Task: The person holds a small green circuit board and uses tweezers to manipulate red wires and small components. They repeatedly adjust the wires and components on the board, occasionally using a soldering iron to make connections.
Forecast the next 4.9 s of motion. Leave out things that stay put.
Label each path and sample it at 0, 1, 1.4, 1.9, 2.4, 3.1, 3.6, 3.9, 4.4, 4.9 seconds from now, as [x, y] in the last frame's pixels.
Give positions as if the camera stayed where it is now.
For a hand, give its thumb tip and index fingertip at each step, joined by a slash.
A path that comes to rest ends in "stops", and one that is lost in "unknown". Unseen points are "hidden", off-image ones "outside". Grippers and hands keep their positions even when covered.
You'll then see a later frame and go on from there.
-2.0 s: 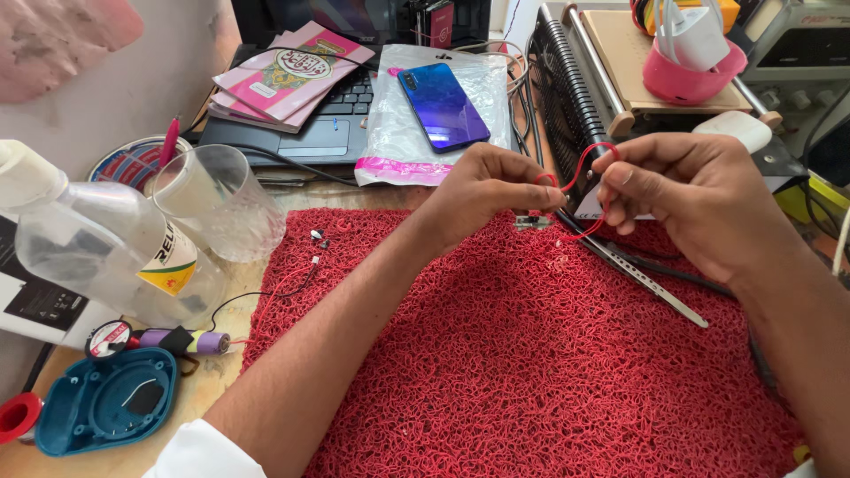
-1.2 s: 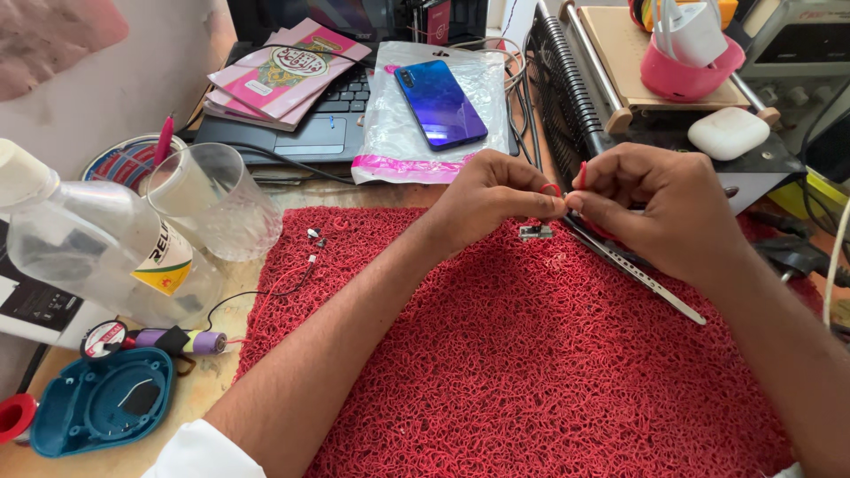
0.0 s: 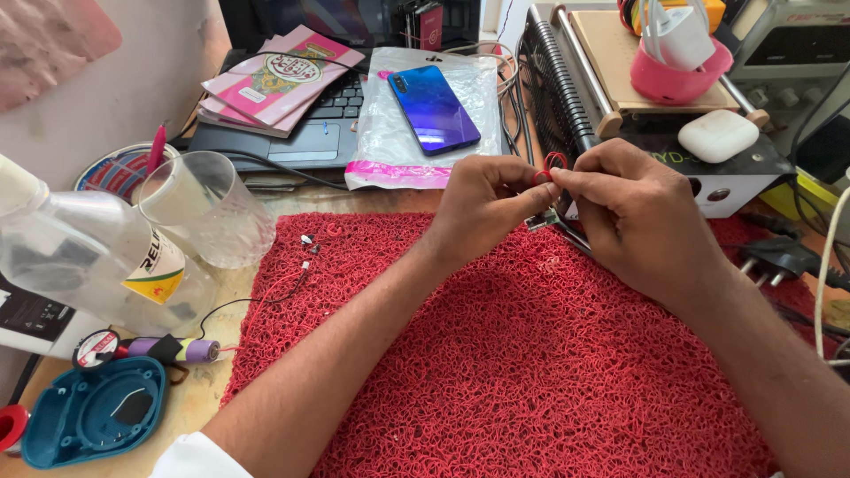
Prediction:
small green circuit board with red wires: [542, 219] [514, 208] [506, 229] [522, 216] [530, 224] [525, 211] [529, 214] [536, 212] [523, 202] [530, 204]
left hand: [551, 191]/[553, 197] [529, 178]/[534, 188] [532, 211]/[530, 220] [534, 191]/[531, 199] [547, 194]/[547, 198] [539, 179]/[535, 184] [543, 181]/[542, 188] [544, 184]/[550, 190] [534, 171]/[545, 176] [542, 177]/[551, 177]
right hand: [578, 194]/[554, 171] [553, 208]/[550, 189] [556, 230]/[560, 214] [569, 194]/[543, 195] [562, 215]/[550, 213] [590, 183]/[572, 169] [586, 179]/[566, 152] [577, 190]/[553, 159] [557, 202]/[544, 157] [554, 201]/[545, 153]

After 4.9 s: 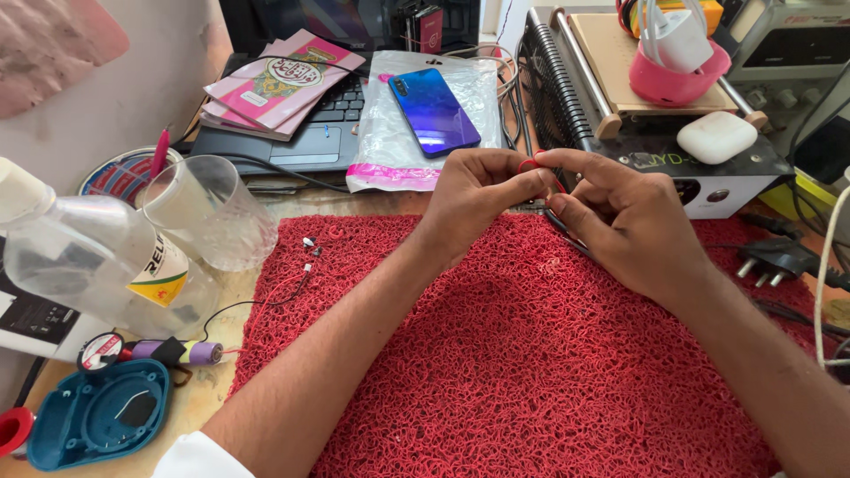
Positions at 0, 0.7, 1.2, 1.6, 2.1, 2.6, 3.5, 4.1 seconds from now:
small green circuit board with red wires: [529, 206] [513, 234] [523, 287] [531, 234] [537, 222] [534, 209] [535, 233] [534, 221]
left hand: [540, 179]/[550, 179] [541, 214]/[544, 220] [542, 261]/[535, 256] [540, 202]/[537, 198] [544, 185]/[555, 186] [542, 181]/[548, 185] [538, 195]/[537, 212] [514, 177]/[533, 182]
right hand: [553, 202]/[544, 155] [570, 228]/[562, 228] [569, 229]/[559, 226] [561, 216]/[544, 208] [587, 190]/[572, 186] [585, 191]/[562, 166] [579, 229]/[547, 192] [572, 222]/[546, 202]

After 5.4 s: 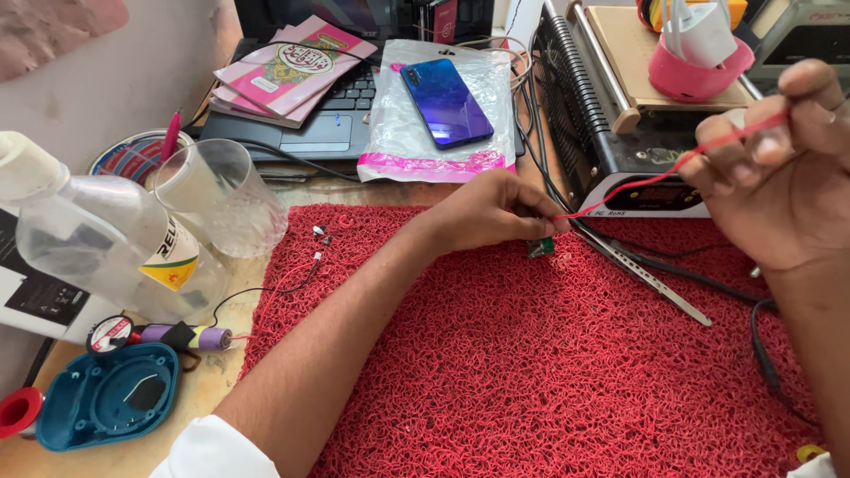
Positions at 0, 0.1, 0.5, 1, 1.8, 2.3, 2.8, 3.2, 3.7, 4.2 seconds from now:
small green circuit board with red wires: [541, 246] [542, 246] [553, 189] [570, 200] [549, 265] [525, 303] stops
left hand: [546, 233]/[560, 226] [549, 232]/[561, 223] [536, 168]/[546, 157] [549, 173]/[561, 164] [559, 191]/[546, 206] [565, 203]/[549, 220] [564, 205]/[553, 222] [564, 208]/[553, 220] stops
right hand: [814, 121]/[799, 115] [839, 124]/[813, 98] [595, 203]/[592, 137] [576, 222]/[566, 181] [571, 251]/[534, 245] [535, 280]/[509, 281] [531, 281]/[502, 275] [549, 293]/[510, 267] [535, 303]/[516, 281] [541, 311]/[517, 281]

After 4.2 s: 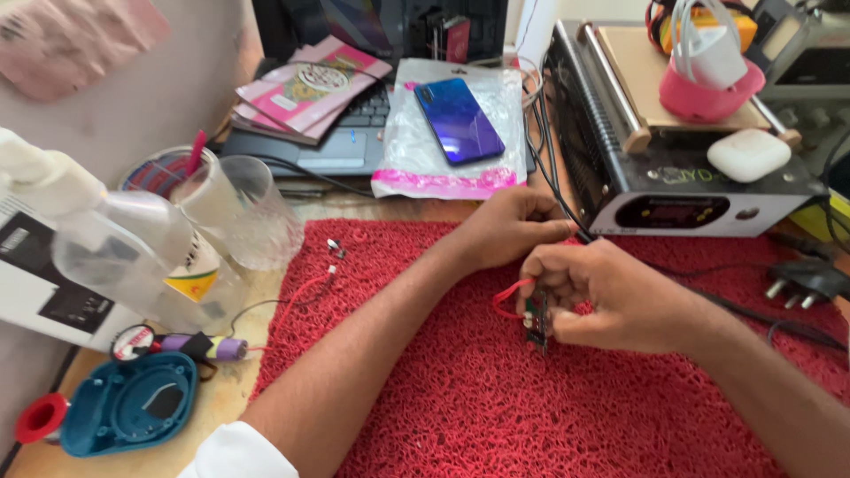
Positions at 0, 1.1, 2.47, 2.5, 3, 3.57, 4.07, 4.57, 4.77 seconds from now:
small green circuit board with red wires: [537, 320] [528, 324] [558, 249] [559, 249] [554, 251] [556, 252] [564, 239] stops
left hand: [571, 228]/[561, 238] [579, 235]/[567, 243] [558, 238]/[575, 232] [556, 246]/[575, 235] [557, 257]/[574, 245] [560, 258]/[575, 246] [563, 246]/[580, 234] [557, 248]/[565, 241] [543, 248]/[547, 245]
right hand: [550, 324]/[526, 295] [537, 318]/[528, 296] [611, 199]/[604, 201] [612, 198]/[606, 199] [638, 191]/[628, 179] [791, 136]/[822, 65] [815, 133]/[831, 107] [665, 258]/[665, 261] [618, 300]/[641, 295]

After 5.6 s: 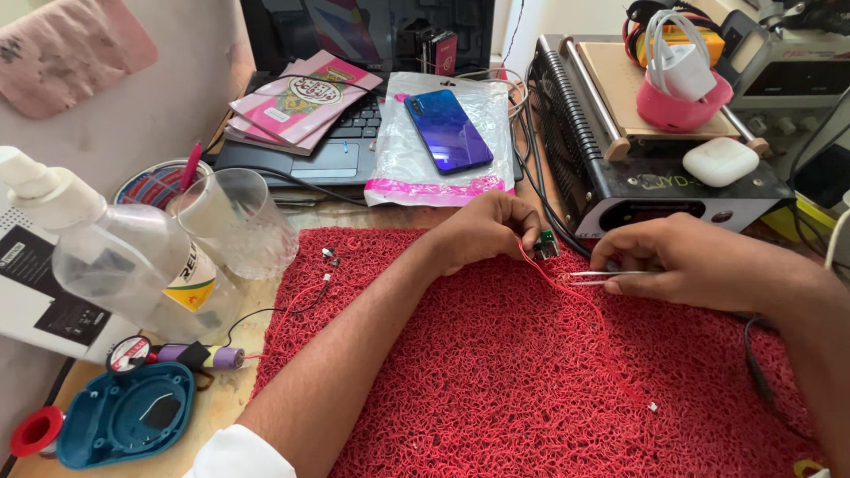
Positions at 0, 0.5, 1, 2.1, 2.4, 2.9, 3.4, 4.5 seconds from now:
metal tweezers: [614, 276] [610, 276] [616, 267] [613, 266] [612, 266] [605, 267] [593, 273] [595, 274]
right hand: [611, 289]/[595, 270] [601, 289]/[585, 270] [606, 282]/[586, 261] [602, 281]/[597, 265] [597, 282]/[594, 266] [590, 283]/[581, 259] [586, 288]/[596, 282] [604, 284]/[596, 273]

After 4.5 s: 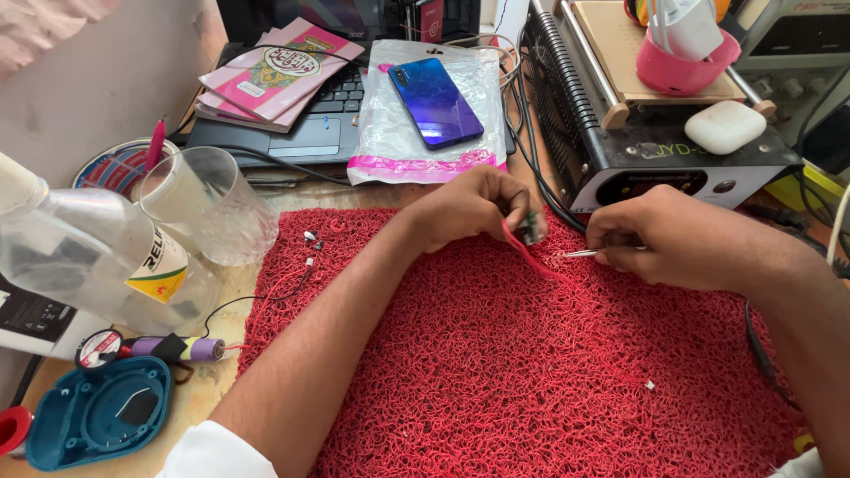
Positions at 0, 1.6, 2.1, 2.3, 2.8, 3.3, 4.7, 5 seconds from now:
small green circuit board with red wires: [530, 227] [495, 273] stops
metal tweezers: [591, 252] [604, 243] stops
right hand: [600, 262]/[592, 251] [609, 255]/[590, 240] [607, 257]/[588, 239] [609, 258]/[591, 241] [597, 248]/[590, 233] stops

